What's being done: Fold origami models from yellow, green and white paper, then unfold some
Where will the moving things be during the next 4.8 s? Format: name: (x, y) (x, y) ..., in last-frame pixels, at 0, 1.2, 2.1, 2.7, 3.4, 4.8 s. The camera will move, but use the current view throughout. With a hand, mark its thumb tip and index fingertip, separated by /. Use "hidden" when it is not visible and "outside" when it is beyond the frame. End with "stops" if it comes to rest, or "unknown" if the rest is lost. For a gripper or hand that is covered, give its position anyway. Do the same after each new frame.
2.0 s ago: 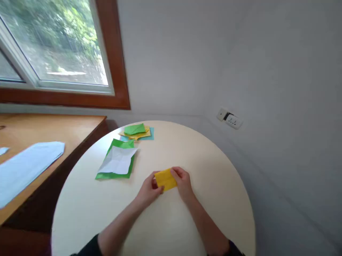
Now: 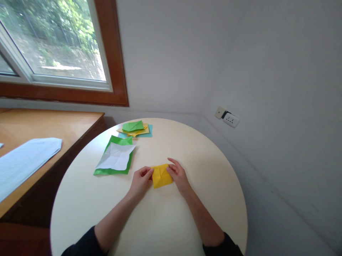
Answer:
yellow origami paper boat: (162, 176) (161, 168) (161, 170) (162, 172) (162, 173) (159, 180)
right hand: (167, 168)/(167, 161) (169, 170)/(167, 165) (168, 166)/(167, 168) (168, 166)/(170, 167) (168, 167)/(169, 166) (162, 172)/(163, 171)

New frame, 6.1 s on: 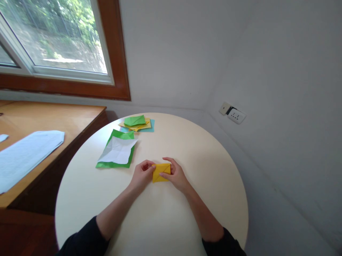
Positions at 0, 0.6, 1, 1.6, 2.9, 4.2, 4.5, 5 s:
yellow origami paper boat: (161, 172) (162, 170) (162, 172) (162, 160) (161, 162) (162, 161) (161, 161) (158, 166)
left hand: (158, 166)/(155, 167) (158, 166)/(156, 167) (159, 167)/(157, 168) (153, 162)/(151, 160) (158, 165)/(154, 161) (156, 163)/(155, 165) (156, 164)/(152, 161) (160, 169)/(159, 166)
right hand: (160, 174)/(163, 160) (160, 175)/(163, 160) (160, 174)/(164, 158) (163, 168)/(162, 162) (169, 163)/(167, 160) (169, 162)/(170, 162) (169, 162)/(170, 161) (165, 166)/(167, 161)

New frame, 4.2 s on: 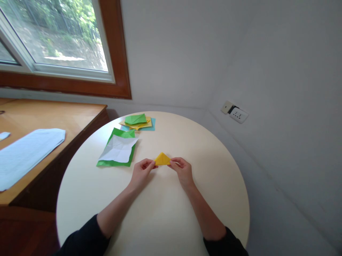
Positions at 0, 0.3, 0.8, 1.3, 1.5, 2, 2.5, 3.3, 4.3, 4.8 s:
yellow origami paper boat: (162, 160) (162, 160) (159, 164) (160, 166) (161, 167) (159, 165) (160, 164) (161, 164) (158, 165) (158, 167)
left hand: (157, 162)/(156, 164) (157, 162)/(153, 160) (161, 168)/(160, 165) (161, 167)/(159, 161) (159, 166)/(159, 166) (156, 162)/(155, 162) (157, 163)/(157, 162) (159, 164)/(156, 164) (162, 169)/(155, 166) (157, 168)/(153, 163)
right hand: (170, 161)/(171, 161) (170, 161)/(171, 160) (166, 165)/(168, 160) (163, 168)/(165, 162) (163, 168)/(165, 162) (170, 161)/(170, 157) (164, 167)/(165, 162) (163, 166)/(161, 164) (158, 168)/(159, 163) (163, 166)/(161, 161)

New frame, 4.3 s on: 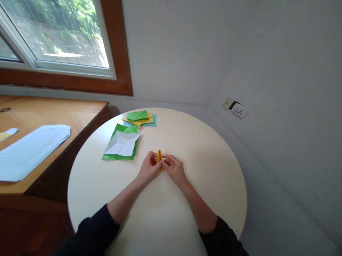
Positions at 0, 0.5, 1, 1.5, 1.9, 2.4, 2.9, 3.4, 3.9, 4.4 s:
left hand: (164, 162)/(157, 159) (160, 161)/(155, 157) (159, 159)/(161, 156) (162, 160)/(162, 156) (164, 160)/(162, 157) (162, 158)/(163, 160) (163, 158)/(164, 156) (162, 158)/(162, 161) stops
right hand: (161, 162)/(162, 157) (165, 159)/(163, 155) (168, 159)/(164, 156) (165, 161)/(166, 157) (166, 159)/(165, 158) (168, 158)/(166, 160) (169, 157)/(168, 158) (169, 157)/(169, 160) (168, 158)/(171, 158) (168, 157)/(171, 158)

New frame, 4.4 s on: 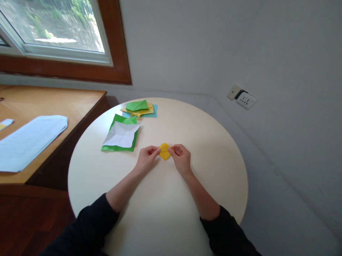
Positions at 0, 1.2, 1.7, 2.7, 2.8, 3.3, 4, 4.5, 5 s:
right hand: (168, 149)/(172, 149) (168, 151)/(166, 149) (167, 151)/(166, 149) (167, 152)/(168, 148) (168, 152)/(169, 149) (170, 149)/(167, 146) (166, 152)/(165, 151) (165, 152)/(165, 149) (167, 149)/(166, 146)

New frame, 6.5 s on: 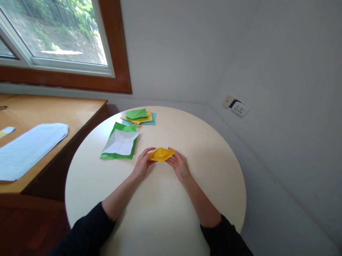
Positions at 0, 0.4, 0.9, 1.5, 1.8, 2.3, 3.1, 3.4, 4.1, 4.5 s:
yellow origami paper boat: (161, 154) (161, 155) (161, 154) (160, 155) (158, 157) (170, 150) (204, 139) stops
left hand: (153, 155)/(156, 149) (152, 156)/(156, 149) (151, 156)/(155, 149) (153, 152)/(155, 147) (154, 153)/(153, 145) (151, 150)/(152, 144) (151, 150)/(152, 145) (151, 149)/(152, 147) (155, 156)/(158, 157) (140, 158)/(144, 153)
right hand: (174, 151)/(169, 149) (175, 151)/(169, 149) (175, 150)/(169, 149) (171, 152)/(166, 149) (168, 155)/(164, 150) (181, 148)/(178, 145) (210, 134)/(207, 136) (211, 133)/(208, 137) (194, 150)/(191, 147) (182, 168)/(179, 162)

